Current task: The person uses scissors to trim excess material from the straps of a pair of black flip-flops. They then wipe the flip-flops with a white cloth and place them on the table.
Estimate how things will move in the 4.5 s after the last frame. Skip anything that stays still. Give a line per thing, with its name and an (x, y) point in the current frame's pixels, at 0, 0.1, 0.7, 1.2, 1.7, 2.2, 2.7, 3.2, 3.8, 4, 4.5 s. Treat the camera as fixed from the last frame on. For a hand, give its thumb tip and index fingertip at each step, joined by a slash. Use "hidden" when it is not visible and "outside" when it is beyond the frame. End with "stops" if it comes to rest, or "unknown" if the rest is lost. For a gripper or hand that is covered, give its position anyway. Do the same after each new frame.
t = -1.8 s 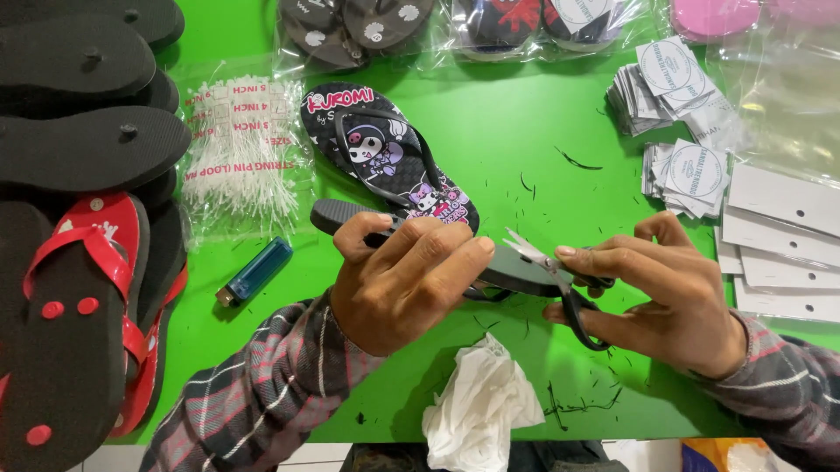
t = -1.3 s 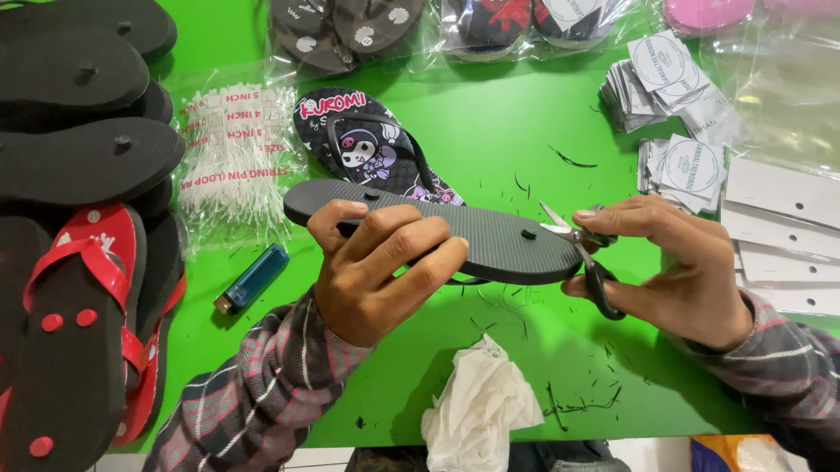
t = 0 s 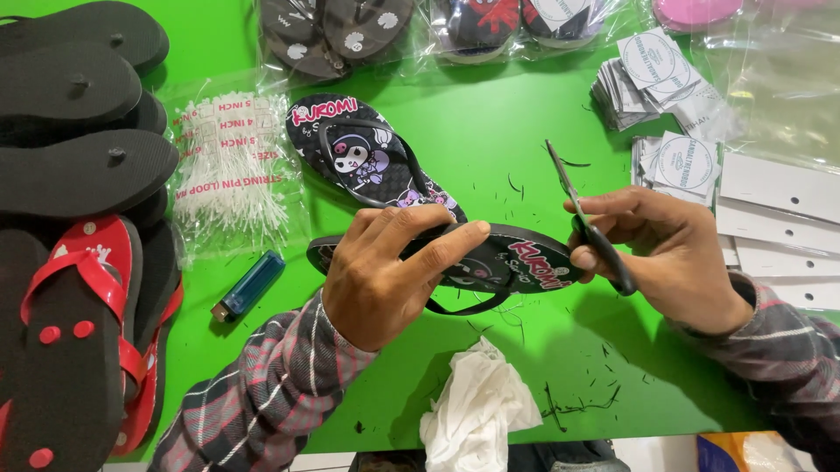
black Kuromi flip-flop: (446, 260) (446, 260) (440, 267) (443, 268) (438, 276) (444, 270) (345, 158) (274, 187) (307, 192) stops
black-handled scissors: (581, 219) (581, 217) (573, 233) (579, 226) (569, 238) (574, 224) (585, 199) (559, 195) (550, 203) stops
left hand: (446, 236)/(479, 227) (449, 239)/(482, 225) (430, 233)/(467, 208) (415, 230)/(463, 205) (414, 234)/(465, 209) (428, 241)/(456, 201) (312, 162)/(280, 130) (244, 158)/(232, 115) (324, 169)/(283, 140) (460, 276)/(432, 184) (461, 256)/(441, 189)
right hand: (576, 265)/(574, 210) (577, 263)/(571, 209) (568, 282)/(561, 224) (577, 282)/(562, 226) (566, 289)/(551, 233) (568, 273)/(559, 220) (578, 243)/(576, 181) (573, 236)/(572, 185) (571, 233)/(562, 195) stops

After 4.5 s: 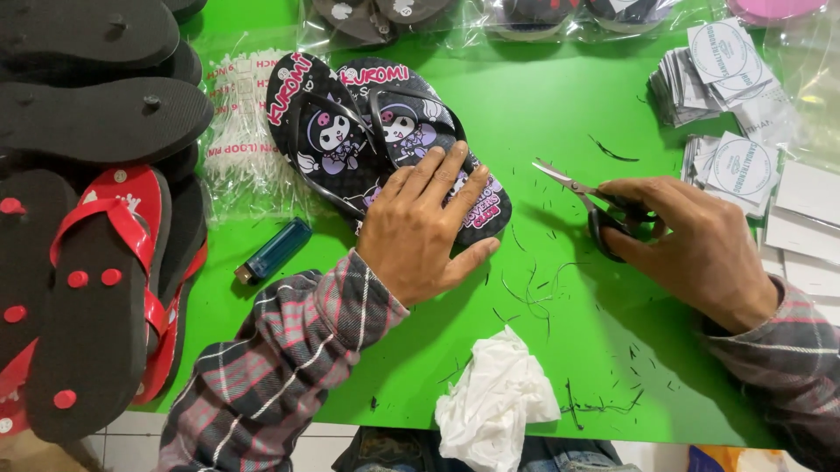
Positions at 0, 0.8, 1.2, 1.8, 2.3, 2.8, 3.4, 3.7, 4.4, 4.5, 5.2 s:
black Kuromi flip-flop: (420, 144) (420, 144) (420, 144) (420, 144) (413, 138) (567, 199) (580, 192) (572, 191) (561, 192) (559, 192) (543, 224)
black-handled scissors: (588, 197) (586, 198) (587, 197) (588, 196) (588, 198) (649, 235) (602, 254) (589, 261) (569, 269) (567, 265) (591, 251)
left hand: (496, 242)/(483, 170) (445, 188)/(446, 142) (393, 158)/(365, 110) (451, 233)/(442, 142) (476, 210)/(481, 193) (517, 290)/(533, 284) (552, 324)/(544, 290) (543, 303)/(530, 291) (553, 298)/(531, 284) (548, 294)/(528, 280) (499, 309)/(475, 293)
right hand: (607, 234)/(607, 187) (605, 237)/(606, 189) (610, 237)/(607, 190) (611, 238)/(607, 191) (607, 238)/(608, 191) (607, 260)/(665, 199) (605, 251)/(612, 226) (595, 262)/(594, 236) (580, 273)/(577, 243) (578, 276)/(576, 238) (584, 251)/(600, 215)

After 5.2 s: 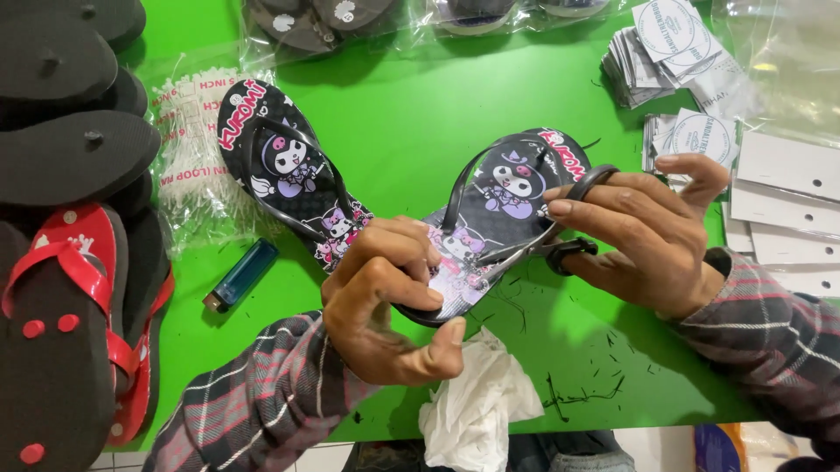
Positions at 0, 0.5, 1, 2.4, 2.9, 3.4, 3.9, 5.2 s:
black Kuromi flip-flop: (492, 226) (495, 215) (469, 196) (507, 235) (506, 235) (504, 233) (504, 233) (498, 228)
black-handled scissors: (554, 244) (541, 266) (541, 243) (526, 285) (526, 285) (526, 287) (524, 291) (521, 295)
left hand: (454, 318)/(426, 305) (446, 256)/(415, 199) (414, 226)/(394, 202) (480, 304)/(443, 253) (477, 304)/(443, 253) (475, 302)/(442, 252) (478, 302)/(450, 256) (476, 300)/(450, 256)
right hand: (547, 243)/(558, 207) (556, 253)/(540, 241) (559, 263)/(574, 218) (549, 297)/(541, 269) (552, 299)/(539, 276) (553, 298)/(537, 276) (551, 294)/(535, 283) (543, 301)/(531, 285)

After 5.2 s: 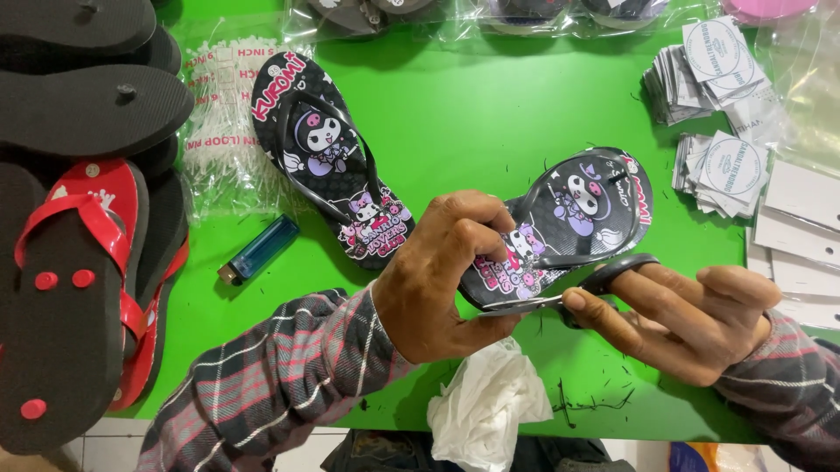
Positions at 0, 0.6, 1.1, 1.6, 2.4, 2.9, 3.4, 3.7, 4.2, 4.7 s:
black Kuromi flip-flop: (555, 231) (551, 225) (542, 216) (537, 207) (537, 199) (486, 155) stops
black-handled scissors: (556, 302) (556, 301) (558, 302) (570, 293) (570, 290) (547, 252) stops
left hand: (519, 301)/(499, 254) (519, 302)/(497, 254) (521, 306)/(499, 253) (540, 308)/(484, 177) (535, 292)/(487, 182) (513, 244)/(451, 149) (524, 244)/(456, 156) (525, 241)/(456, 157) (523, 246)/(462, 162) (522, 246)/(461, 162)
right hand: (577, 310)/(569, 292) (581, 303)/(568, 293) (582, 305)/(570, 297) (583, 303)/(585, 286) (581, 301)/(584, 285) (556, 283)/(561, 243) (557, 273)/(561, 246) stops

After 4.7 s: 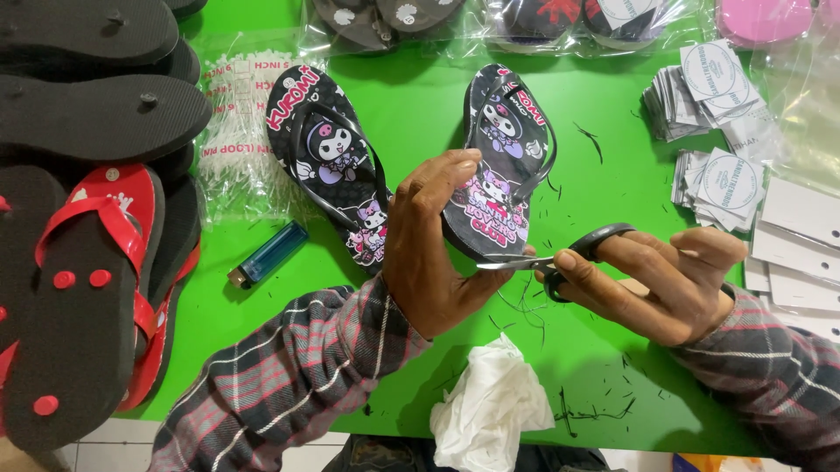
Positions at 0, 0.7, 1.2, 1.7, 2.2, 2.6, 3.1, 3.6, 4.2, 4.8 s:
black Kuromi flip-flop: (496, 163) (486, 161) (480, 159) stops
left hand: (527, 253)/(469, 172) (525, 247)/(468, 171) (524, 253)/(472, 183) (519, 252)/(472, 181) (521, 247)/(470, 184) (523, 251)/(476, 185) (522, 248)/(478, 187) stops
right hand: (558, 284)/(559, 256) (558, 285)/(560, 253) (559, 284)/(560, 257) (545, 289)/(555, 252) (550, 293)/(555, 252) (549, 293)/(555, 258) (556, 288)/(558, 257) (550, 290)/(552, 252) stops

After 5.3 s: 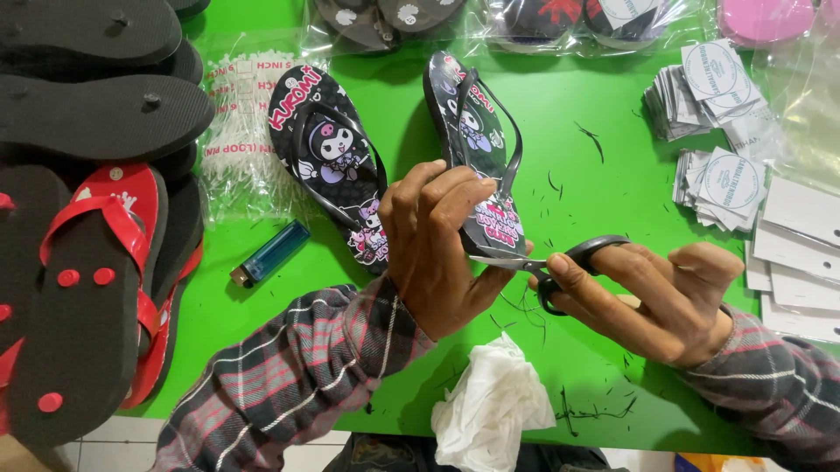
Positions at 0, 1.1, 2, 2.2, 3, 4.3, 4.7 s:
black Kuromi flip-flop: (475, 156) (473, 155) (462, 163) (462, 163) (453, 156) (441, 151) (440, 148)

